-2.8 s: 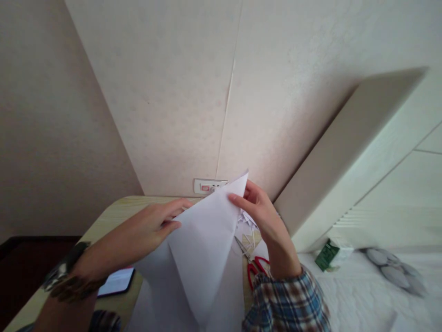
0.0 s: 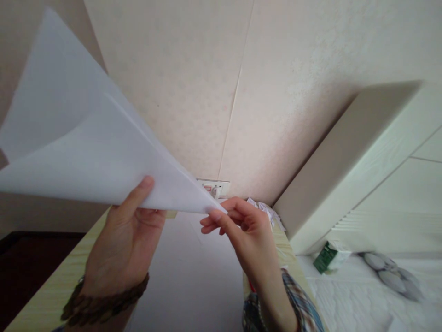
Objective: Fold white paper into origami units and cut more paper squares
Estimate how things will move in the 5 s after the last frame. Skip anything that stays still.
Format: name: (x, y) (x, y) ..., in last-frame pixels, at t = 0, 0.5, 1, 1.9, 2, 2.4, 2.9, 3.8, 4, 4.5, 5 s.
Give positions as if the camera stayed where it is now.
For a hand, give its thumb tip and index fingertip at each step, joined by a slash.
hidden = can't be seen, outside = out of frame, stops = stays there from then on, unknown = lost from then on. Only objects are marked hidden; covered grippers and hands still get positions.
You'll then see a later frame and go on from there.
folded white paper sheet: (93, 138) (97, 153) (107, 153) (98, 145) (97, 145) (99, 153) (106, 150) (102, 137) (107, 139) (112, 140) (198, 147)
left hand: (150, 179)/(141, 154) (149, 185)/(149, 163) (158, 181)/(153, 164) (148, 179)/(142, 162) (147, 179)/(140, 162) (147, 179)/(139, 162) (159, 178)/(146, 164) (164, 177)/(149, 165) (168, 177)/(152, 167) (169, 179)/(156, 169) (207, 210)/(198, 188)
right hand: (206, 207)/(210, 220) (211, 204)/(210, 219) (197, 221)/(203, 220) (195, 227)/(198, 236) (198, 226)/(200, 240) (203, 217)/(201, 242) (197, 226)/(207, 235) (197, 218)/(198, 237) (196, 221)/(203, 233) (200, 220)/(206, 239) (222, 223)/(225, 219)

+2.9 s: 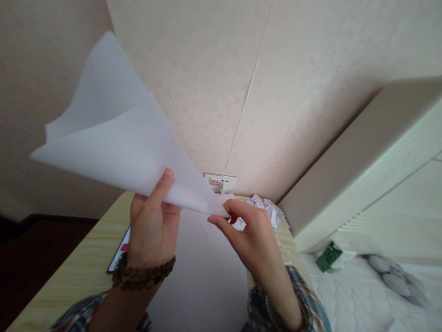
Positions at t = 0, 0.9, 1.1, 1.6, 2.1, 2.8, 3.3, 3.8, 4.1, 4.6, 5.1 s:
folded white paper sheet: (124, 138) (122, 126) (127, 127) (131, 129) (212, 139) (237, 152) (231, 155) (234, 148) (235, 148) (222, 159) (220, 181)
left hand: (173, 169)/(161, 154) (178, 167)/(164, 156) (182, 168)/(167, 157) (183, 170)/(170, 159) (219, 202)/(209, 180) (223, 218)/(219, 196) (218, 217)/(213, 197) (219, 213)/(214, 191) (213, 193)/(208, 181) (179, 178)/(170, 176) (189, 174)/(185, 164)
right hand: (207, 217)/(217, 226) (208, 209)/(209, 227) (207, 212)/(214, 224) (211, 211)/(216, 230) (233, 216)/(236, 212) (248, 202)/(246, 219) (243, 199)/(246, 222) (244, 200)/(244, 217) (241, 201)/(240, 217) (241, 203)/(242, 222) (239, 210)/(245, 231)

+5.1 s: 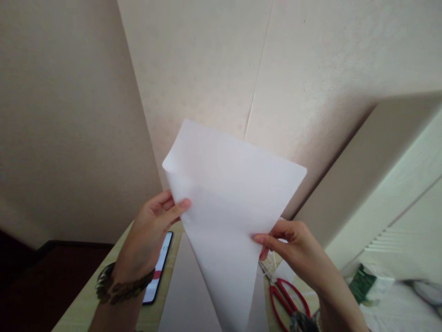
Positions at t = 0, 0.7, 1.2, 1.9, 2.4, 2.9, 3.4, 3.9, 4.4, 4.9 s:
folded white paper sheet: (229, 205) (223, 209) (217, 207) (190, 193) (211, 237) (227, 248) (234, 246) (238, 254) (241, 255) (249, 252)
left hand: (200, 201)/(195, 191) (172, 184)/(168, 184) (146, 182)/(148, 189) (151, 191)/(150, 192) (214, 216)/(222, 225) (238, 228)/(237, 234) (239, 230)/(239, 239) (239, 231)/(240, 241) (241, 234)/(243, 245) (243, 232)/(243, 242)
right hand: (250, 234)/(259, 257) (253, 239)/(263, 262) (250, 237)/(261, 260) (267, 224)/(262, 226) (264, 225)/(259, 211) (248, 228)/(244, 237) (254, 228)/(252, 239) (265, 227)/(257, 239) (267, 229)/(260, 241) (288, 229)/(283, 240)

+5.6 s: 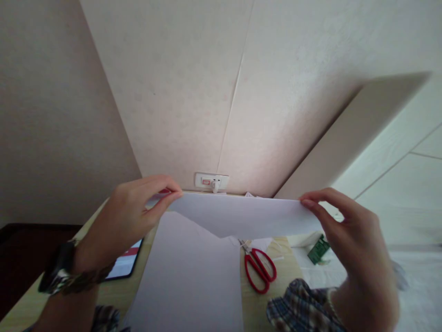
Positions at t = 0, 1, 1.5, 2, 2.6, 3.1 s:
folded white paper sheet: (224, 214) (199, 219) (192, 213) (195, 231) (184, 264) (192, 268)
left hand: (178, 191)/(177, 199) (192, 202)/(194, 201) (169, 183)/(173, 187) (171, 212)/(188, 193) (189, 192)/(189, 190) (186, 192)/(189, 202)
right hand: (306, 200)/(302, 206) (218, 207)/(213, 203) (190, 233)/(201, 207) (218, 217)/(200, 215) (204, 225)/(209, 248) (212, 231)/(218, 254)

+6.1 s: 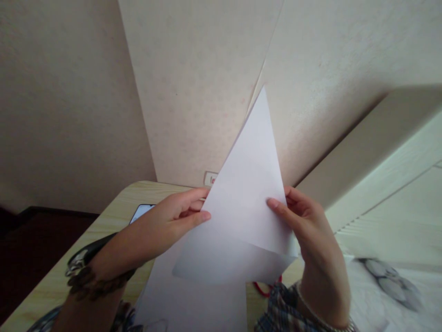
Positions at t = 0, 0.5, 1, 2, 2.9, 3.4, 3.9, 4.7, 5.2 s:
folded white paper sheet: (242, 210) (241, 216) (232, 242) (219, 264) (219, 262) (215, 259) (211, 248) (196, 216) (194, 244)
left hand: (219, 216)/(229, 216) (213, 218)/(225, 226) (216, 222)/(209, 243) (216, 213)/(211, 234) (216, 219)/(205, 241) (212, 215)/(204, 236) unknown
right hand: (266, 198)/(270, 205) (262, 206)/(267, 210) (258, 206)/(263, 211) (257, 203)/(260, 212) (254, 193)/(254, 195) (262, 191)/(251, 197) (237, 203)/(236, 214) (238, 207)/(242, 225) (236, 234)/(236, 238)

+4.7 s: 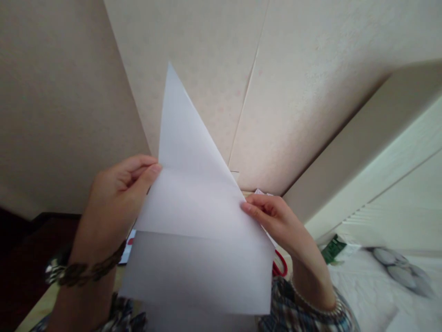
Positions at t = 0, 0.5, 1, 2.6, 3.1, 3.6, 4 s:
folded white paper sheet: (195, 212) (197, 241) (213, 258) (210, 259) stops
left hand: (164, 168)/(169, 171) (177, 190)/(173, 183) (201, 215)/(201, 194) (213, 232)/(217, 218) (163, 262)/(194, 256) (158, 262)/(190, 255) (155, 274)/(185, 261)
right hand: (238, 202)/(243, 220) (239, 229)/(239, 233) unknown

